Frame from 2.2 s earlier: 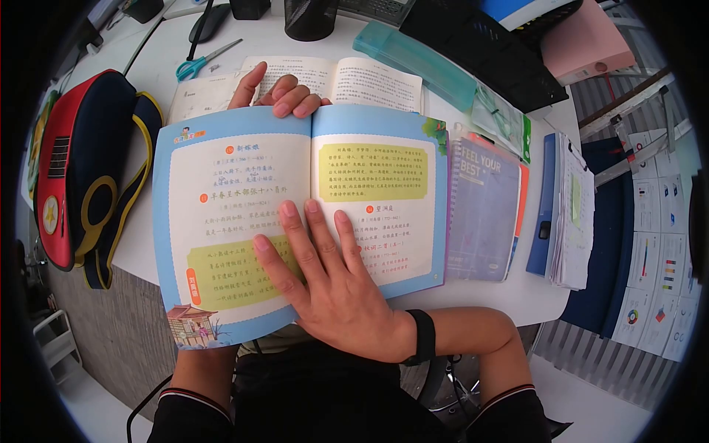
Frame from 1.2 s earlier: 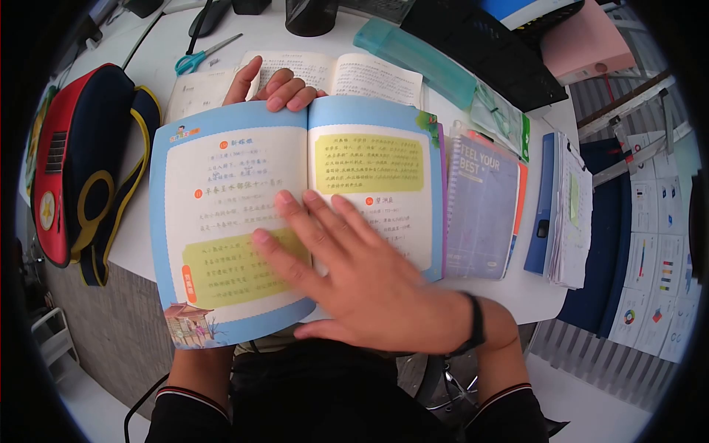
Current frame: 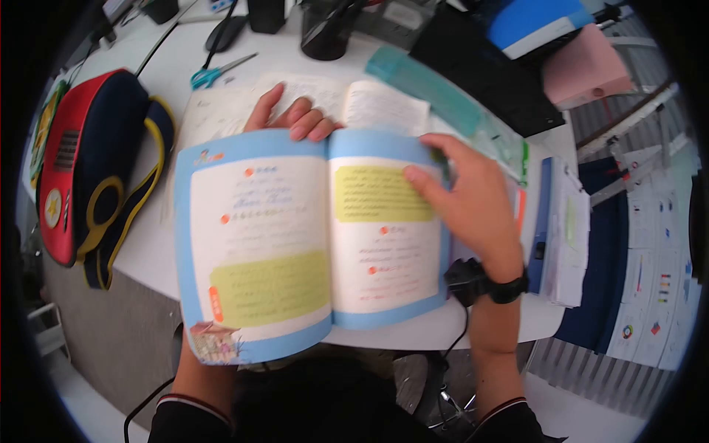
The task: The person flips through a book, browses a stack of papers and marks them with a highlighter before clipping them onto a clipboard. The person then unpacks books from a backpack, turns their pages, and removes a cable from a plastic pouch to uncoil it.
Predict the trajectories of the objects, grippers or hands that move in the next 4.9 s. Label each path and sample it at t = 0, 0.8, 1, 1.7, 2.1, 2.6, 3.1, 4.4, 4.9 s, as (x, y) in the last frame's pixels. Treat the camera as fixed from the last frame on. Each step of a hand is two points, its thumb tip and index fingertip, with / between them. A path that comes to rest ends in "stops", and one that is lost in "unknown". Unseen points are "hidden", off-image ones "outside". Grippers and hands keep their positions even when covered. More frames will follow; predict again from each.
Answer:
purple poetry book with blue book bundled behind: (327, 235) (335, 230) (335, 227) (293, 241) (306, 237) (304, 226) (330, 227) (332, 233) (333, 235)
left hand: (278, 86)/(280, 126) (276, 86)/(280, 130) (278, 87)/(281, 128) (273, 92)/(280, 123) (272, 98)/(289, 121) (231, 113)/(268, 93) (270, 97)/(293, 114) (288, 88)/(289, 139) (282, 87)/(276, 144)
right hand: (414, 172)/(429, 145) (467, 164)/(466, 130) (488, 213)/(467, 188) (334, 323)/(317, 265) (374, 306)/(332, 258) (363, 250)/(340, 236) (453, 254)/(417, 226) (343, 351)/(299, 289) (428, 162)/(446, 126)

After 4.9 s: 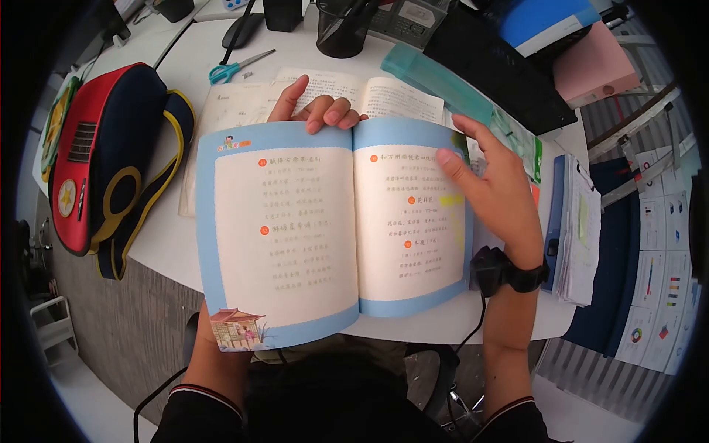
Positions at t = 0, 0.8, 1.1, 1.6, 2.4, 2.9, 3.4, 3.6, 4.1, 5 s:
purple poetry book with blue book bundled behind: (352, 224) (354, 225) (355, 224) (356, 223) (331, 229) (353, 223) stops
right hand: (444, 154)/(461, 120) (472, 137)/(479, 134) (489, 134)/(491, 124) (510, 174)/(510, 115) (420, 302)/(408, 218) (372, 358)/(325, 305) (456, 145)/(465, 125) (460, 144)/(464, 125) (466, 143)/(471, 126) (449, 146)/(456, 132)

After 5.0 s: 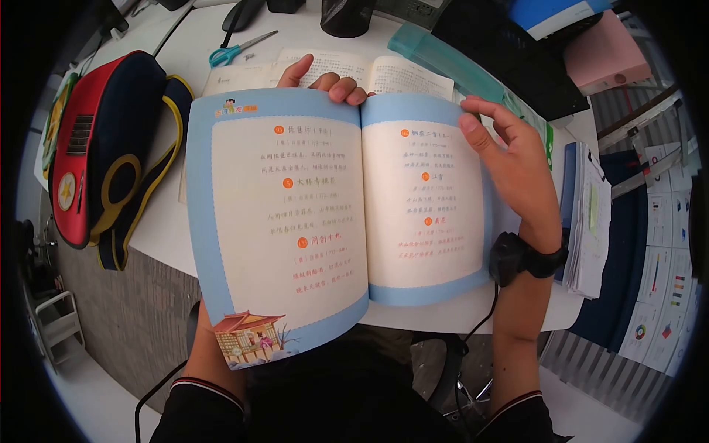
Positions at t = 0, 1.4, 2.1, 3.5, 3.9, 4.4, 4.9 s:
purple poetry book with blue book bundled behind: (361, 208) (352, 208) (352, 210) (364, 200) (370, 197) stops
left hand: (305, 58)/(304, 107) (307, 69)/(312, 108) (298, 100)/(328, 116) (300, 78)/(331, 85) (305, 60)/(313, 95) (300, 60)/(313, 100) (299, 62)/(312, 100)
right hand: (462, 125)/(468, 112) (359, 368)/(367, 223) (399, 320)/(365, 257) (402, 252)/(429, 150) (420, 216)/(453, 126) (483, 134)/(495, 108) (518, 116)/(502, 109)

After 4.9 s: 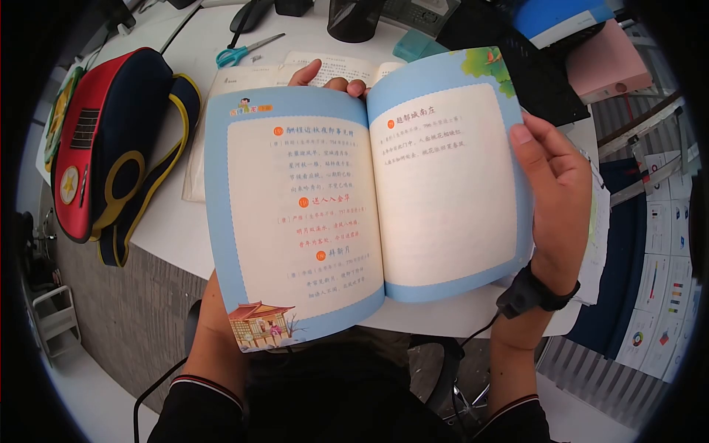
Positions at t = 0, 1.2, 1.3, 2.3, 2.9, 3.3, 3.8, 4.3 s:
purple poetry book with blue book bundled behind: (376, 197) (368, 203) (367, 204) (365, 210) (365, 207) (371, 218) (388, 215) (404, 213)
left hand: (307, 65)/(320, 104) (313, 65)/(323, 86) (315, 64)/(323, 83) (261, 84)/(297, 69) (303, 33)/(327, 100) (315, 78)/(344, 86) (389, 94)/(377, 107) (362, 85)/(347, 98)
right hand: (519, 125)/(504, 118) (473, 137)/(467, 145) (471, 140)/(464, 148) (522, 125)/(517, 114) (481, 149)/(470, 145) (517, 154)/(480, 145) (522, 164)/(490, 146) (458, 184)/(459, 145)

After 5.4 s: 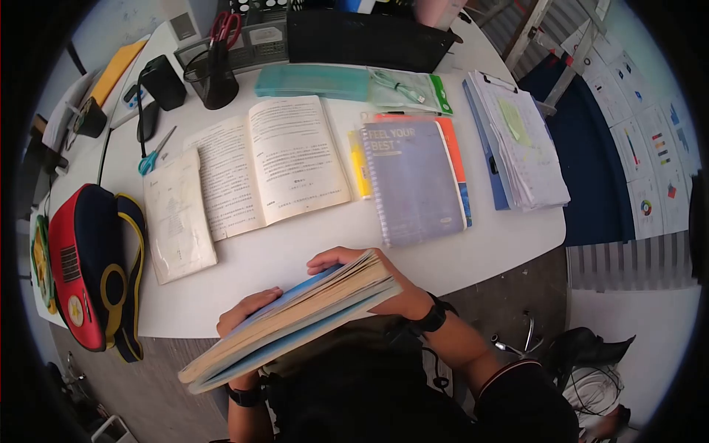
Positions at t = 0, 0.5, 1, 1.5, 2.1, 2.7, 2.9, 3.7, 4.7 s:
purple poetry book with blue book bundled behind: (294, 319) (271, 271) (306, 258) (265, 262) (257, 258) (256, 256) (257, 257) (258, 258) (330, 263)
lavender spiral notebook: (413, 182) (413, 182) (415, 173) (325, 242) (323, 248) (320, 247) (321, 248) (321, 246) (354, 286)
orange and blue book: (454, 161) (454, 161) (454, 161) (454, 161) (454, 161) (423, 165) (439, 156) (439, 162) (394, 161)
left hand: (272, 323)/(269, 305) (283, 330)/(265, 304) (296, 292)/(300, 276) (256, 277)/(284, 261) (296, 305)/(288, 271) (292, 304)/(287, 268) (292, 302)/(288, 270) (288, 301)/(287, 269) (294, 324)/(283, 289)
right hand: (324, 308)/(311, 270) (361, 297)/(374, 231) (416, 234)/(421, 198) (333, 344)/(331, 296) (355, 270)/(368, 232) (391, 231)/(418, 184) (433, 210)/(444, 186) (502, 208)/(468, 194) (359, 281)/(377, 245)

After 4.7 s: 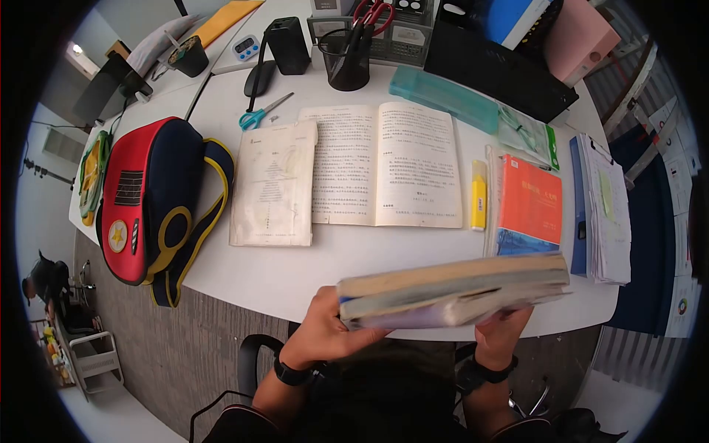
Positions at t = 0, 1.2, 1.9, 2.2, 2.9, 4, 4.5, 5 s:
purple poetry book with blue book bundled behind: (449, 286) (429, 280) (427, 284) (429, 283) (435, 290) (413, 329) (505, 206) (496, 213)
lavender spiral notebook: (454, 311) (465, 318) (469, 314) (470, 316) (466, 323) (432, 370) (569, 237) (533, 219)
left hand: (387, 333)/(388, 296) (429, 327)/(377, 315) (423, 327)/(377, 316) (427, 330)/(382, 315) (430, 326)/(385, 307) (339, 403)/(298, 272) (371, 277)/(375, 249) (393, 292)/(399, 275)
right hand: (476, 311)/(493, 281) (538, 320)/(529, 308) (537, 324)/(526, 295) (532, 326)/(530, 294) (507, 364)/(529, 290) (444, 323)/(449, 296) (567, 295)/(570, 277) (550, 254)/(566, 244)

